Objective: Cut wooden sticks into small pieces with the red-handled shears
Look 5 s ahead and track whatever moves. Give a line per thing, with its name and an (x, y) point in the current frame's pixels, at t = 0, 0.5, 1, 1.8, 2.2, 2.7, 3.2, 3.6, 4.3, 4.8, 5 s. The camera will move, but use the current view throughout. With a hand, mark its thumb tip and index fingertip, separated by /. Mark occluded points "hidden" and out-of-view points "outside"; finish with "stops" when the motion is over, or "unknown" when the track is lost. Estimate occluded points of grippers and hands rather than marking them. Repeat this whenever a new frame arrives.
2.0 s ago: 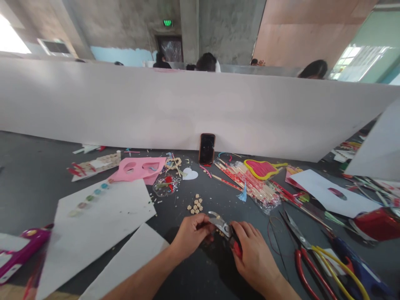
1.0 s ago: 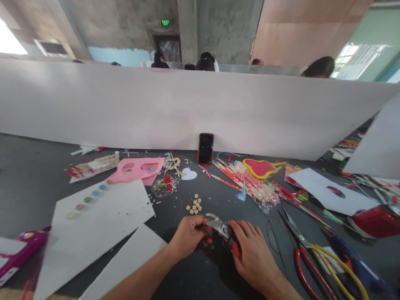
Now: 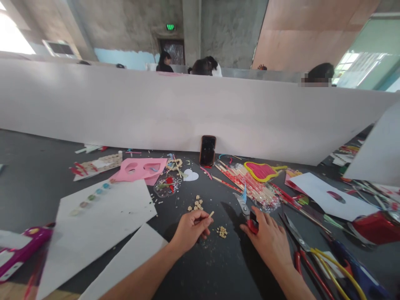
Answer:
red-handled shears: (248, 216) (245, 209) (235, 202) hidden hidden hidden (247, 216) (250, 219) (255, 222) (251, 216) (244, 223)
short wooden stick: (210, 216) (202, 208) (205, 208) (207, 209) (207, 208) (206, 209) (206, 211) (207, 213) (210, 216) (210, 213) (210, 212)
left hand: (213, 217)/(212, 223) (206, 209)/(206, 214) (207, 209)/(206, 216) (209, 209)/(207, 216) (208, 209)/(207, 216) (207, 210)/(208, 215) (208, 214)/(208, 218) (210, 217)/(210, 219) (211, 218)/(212, 222) (212, 215)/(213, 220) (212, 215)/(213, 219)
right hand: (244, 223)/(252, 208) (245, 212)/(243, 201) (219, 165)/(221, 161) (216, 163)/(218, 160) (216, 161)/(218, 157) (226, 211)/(223, 213) (254, 221)/(249, 221) (259, 233)/(260, 226) (256, 228)/(253, 225) (253, 240)/(249, 231) (250, 244)/(241, 228)

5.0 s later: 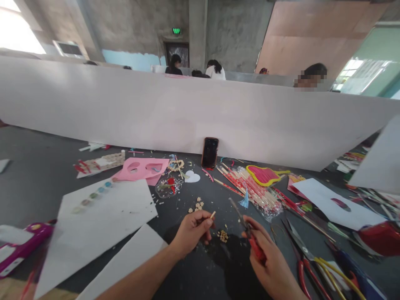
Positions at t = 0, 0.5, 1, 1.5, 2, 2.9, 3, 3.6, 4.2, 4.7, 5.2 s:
red-handled shears: (246, 228) (231, 232) (230, 235) (231, 238) stops
short wooden stick: (212, 216) (211, 217) (212, 220) stops
left hand: (214, 218)/(214, 223) (214, 218)/(214, 223) (215, 220)/(214, 228) (214, 221)/(214, 229) (215, 224)/(215, 233) (217, 228)/(216, 236) (216, 228)/(216, 236) (217, 229)/(216, 234) (214, 229)/(214, 234) (217, 230)/(216, 233) (214, 227)/(215, 233)
right hand: (252, 250)/(243, 233) (248, 257)/(237, 248) (249, 260)/(237, 253) (242, 252)/(236, 230) (234, 252)/(235, 233) (238, 251)/(235, 227) (238, 252)/(235, 228) (242, 254)/(237, 232) (242, 252)/(236, 227) (244, 253)/(237, 232) (241, 250)/(236, 226)

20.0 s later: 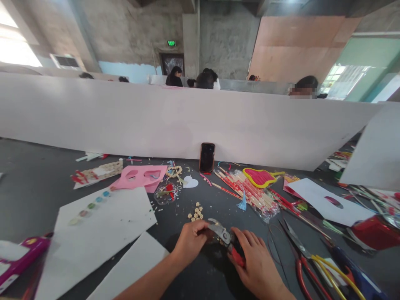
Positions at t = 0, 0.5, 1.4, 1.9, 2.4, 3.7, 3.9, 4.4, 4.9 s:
right hand: (236, 253)/(231, 229) (238, 255)/(232, 229) (235, 254)/(231, 228) (234, 254)/(233, 229) (236, 252)/(236, 247) (231, 254)/(228, 229) stops

